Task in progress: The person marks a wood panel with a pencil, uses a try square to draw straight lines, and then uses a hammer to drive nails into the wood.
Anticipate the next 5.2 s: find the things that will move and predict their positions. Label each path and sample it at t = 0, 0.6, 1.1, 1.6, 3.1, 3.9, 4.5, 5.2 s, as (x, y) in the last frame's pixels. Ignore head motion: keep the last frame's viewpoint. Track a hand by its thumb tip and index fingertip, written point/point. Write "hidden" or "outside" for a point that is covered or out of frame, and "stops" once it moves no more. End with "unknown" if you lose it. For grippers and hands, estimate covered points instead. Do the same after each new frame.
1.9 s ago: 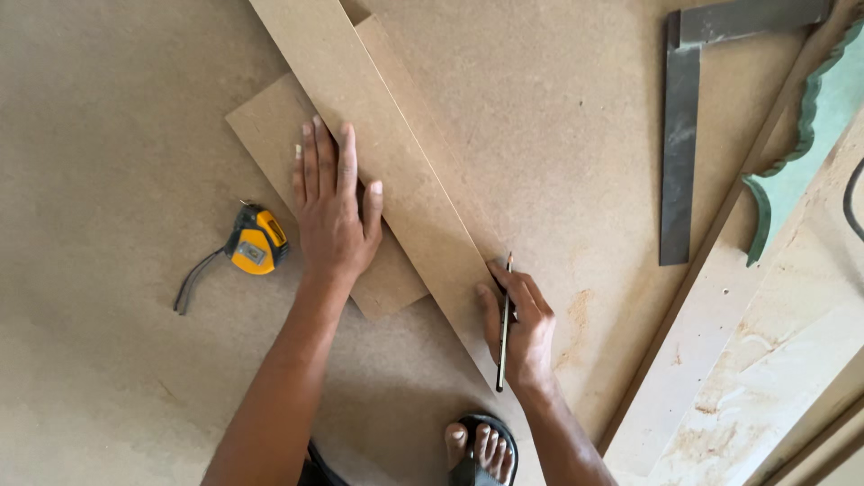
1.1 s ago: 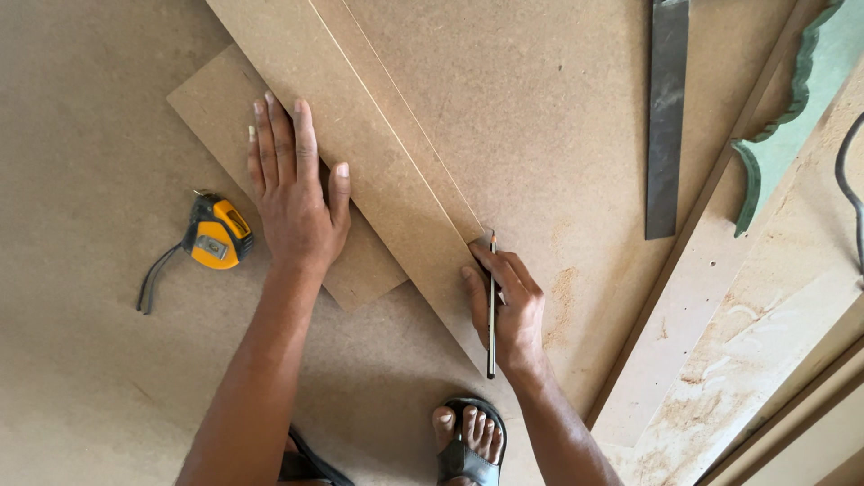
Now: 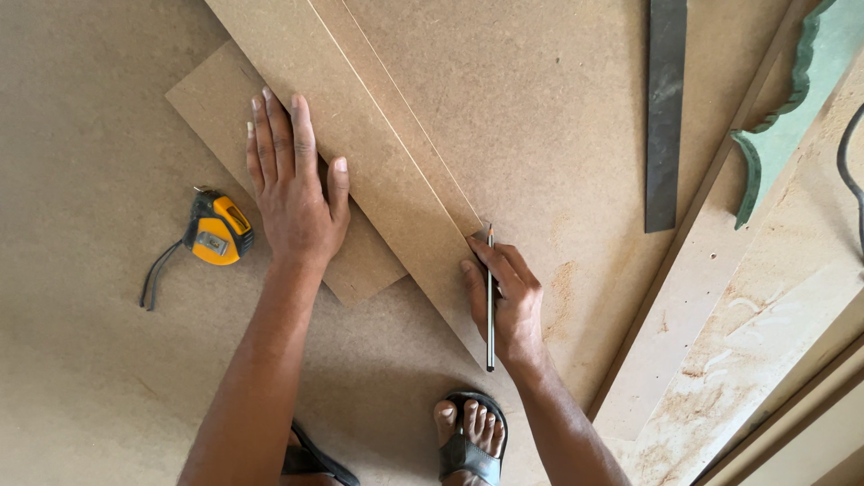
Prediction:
black pencil: (490, 297) (489, 298) (511, 304) (530, 257) (385, 56) (485, 205) (447, 141) (494, 295)
left hand: (341, 155)/(296, 101) (340, 157)/(297, 100) (362, 156)/(295, 96) (417, 206)/(323, 88) (422, 204)/(330, 88) (420, 203)/(327, 84) (423, 203)/(331, 87) (310, 188)/(247, 161)
right hand: (467, 264)/(474, 240) (467, 263)/(474, 240) (495, 256)/(489, 236) (495, 254)/(496, 240) (345, 38)/(328, 21) (443, 179)/(430, 175) (416, 131)/(399, 111) (476, 276)/(485, 252)

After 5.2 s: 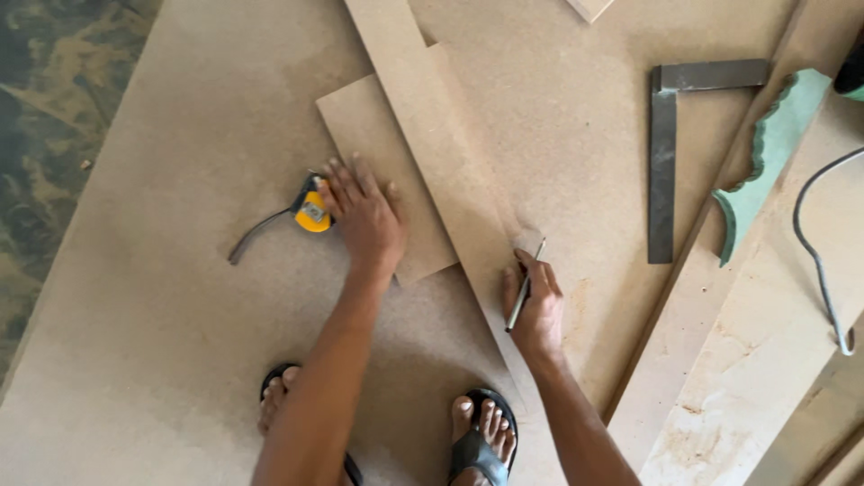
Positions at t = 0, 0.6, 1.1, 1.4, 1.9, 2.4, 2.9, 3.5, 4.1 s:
black pencil: (525, 285) (520, 306) (518, 301) (516, 296) stops
long MDF strip: (429, 121) (420, 132) (401, 126) (404, 118) (406, 113) stops
left hand: (392, 184)/(353, 156) (430, 183)/(387, 148) (428, 175)/(381, 131) (429, 171)/(383, 126) (429, 166)/(383, 123) stops
right hand: (512, 268)/(521, 249) (504, 287)/(513, 269) (500, 283)/(507, 262) (503, 280)/(507, 255) (500, 273)/(504, 252) stops

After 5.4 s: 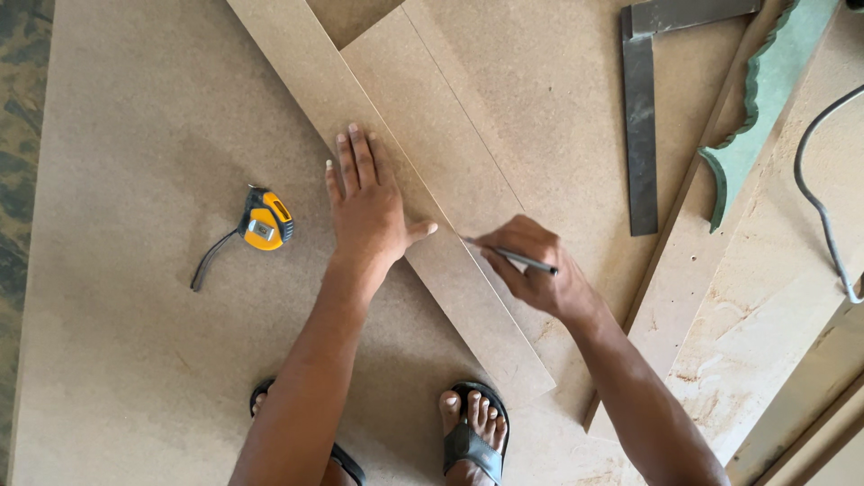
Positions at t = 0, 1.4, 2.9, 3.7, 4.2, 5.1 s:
black pencil: (510, 255) (453, 170) (512, 299) (567, 223) (629, 212) (611, 183)
long MDF strip: (348, 119) (317, 121) (318, 288) (499, 352) stops
rectangular MDF panel: (414, 131) (414, 131) (414, 131) (415, 145) (413, 168) (427, 135)
left hand: (435, 228)/(367, 134) (437, 231)/(373, 140) (413, 188)/(365, 139) (457, 294)/(404, 258) (334, 293)/(293, 254) (363, 244)/(355, 209)
right hand: (480, 252)/(476, 245) (421, 163)/(424, 147) (461, 319)/(504, 271) (532, 234)/(563, 194) (610, 192)/(604, 191) (536, 170)/(573, 168)

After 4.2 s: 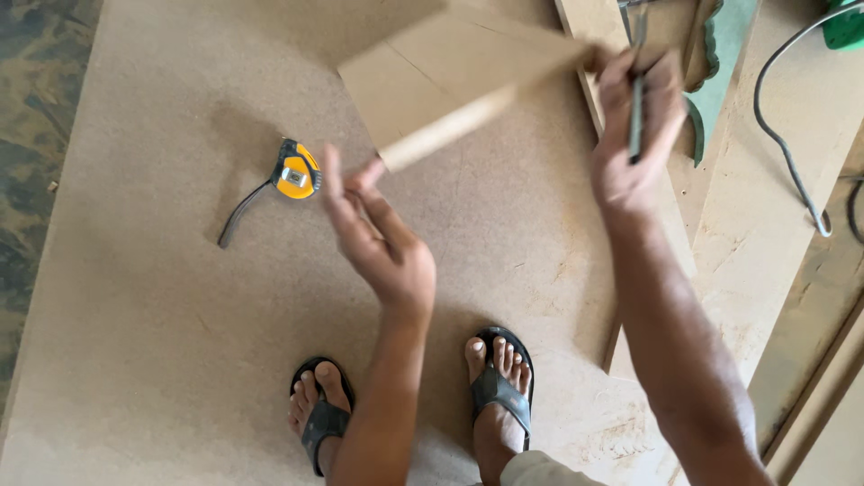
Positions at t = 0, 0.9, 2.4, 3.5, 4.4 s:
black pencil: (637, 88) (628, 32) (680, 125) (561, 203) (444, 290)
rectangular MDF panel: (452, 74) (468, 38) (519, 182) (459, 172) (442, 162)
left hand: (379, 201)/(343, 163) (393, 182)/(383, 156) (403, 215)/(442, 197) (353, 206)/(352, 237) (433, 142)/(408, 116)
right hand: (621, 68)/(614, 77) (569, 26)/(594, 35) (629, 145)/(633, 138) (555, 195)/(552, 178) (450, 313)/(430, 274)

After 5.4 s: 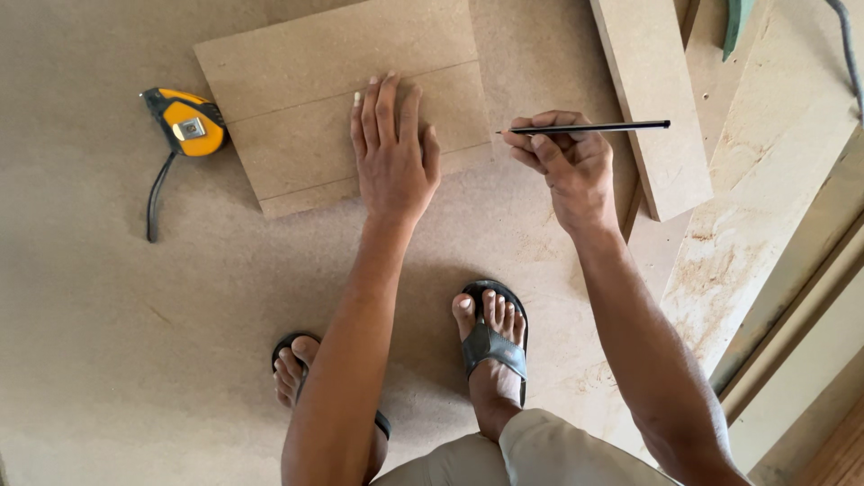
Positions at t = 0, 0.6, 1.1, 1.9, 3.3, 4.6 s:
black pencil: (583, 128) (572, 109) (569, 121) (568, 116) (561, 36) (561, 77)
right hand: (544, 132)/(543, 122) (524, 123)/(523, 116) (523, 131)/(518, 124) (522, 126)/(516, 122) (509, 51)/(503, 46) (515, 91)/(509, 88)

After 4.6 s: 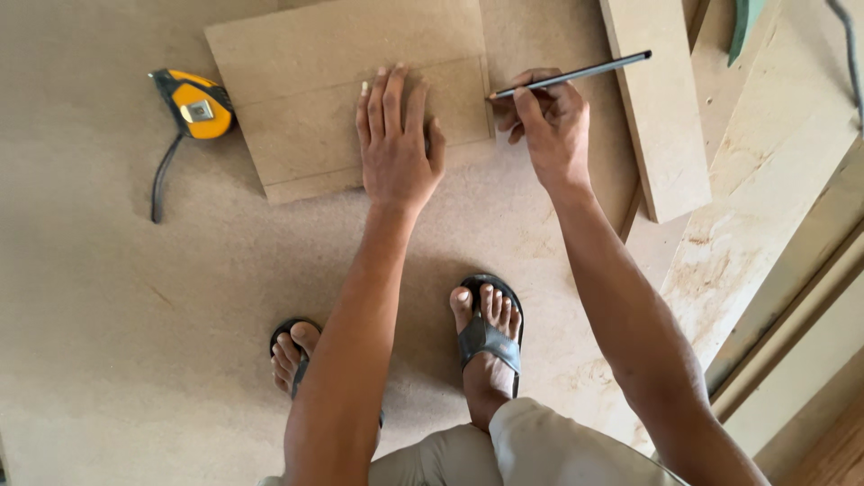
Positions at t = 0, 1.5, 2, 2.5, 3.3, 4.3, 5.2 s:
black pencil: (568, 76) (563, 27) (564, 27) (563, 26) (570, 103) (565, 58) (571, 116)
left hand: (432, 120)/(420, 78) (433, 123)/(418, 77) (433, 128)/(419, 78) (433, 130)/(419, 78) (432, 130)/(423, 77) (435, 137)/(424, 94) (439, 189)/(438, 151)
right hand: (521, 89)/(516, 84) (514, 44)/(510, 40) (516, 44)/(510, 40) (516, 41)/(511, 37) (525, 115)/(517, 114) (519, 71)/(512, 68) (527, 126)/(519, 122)

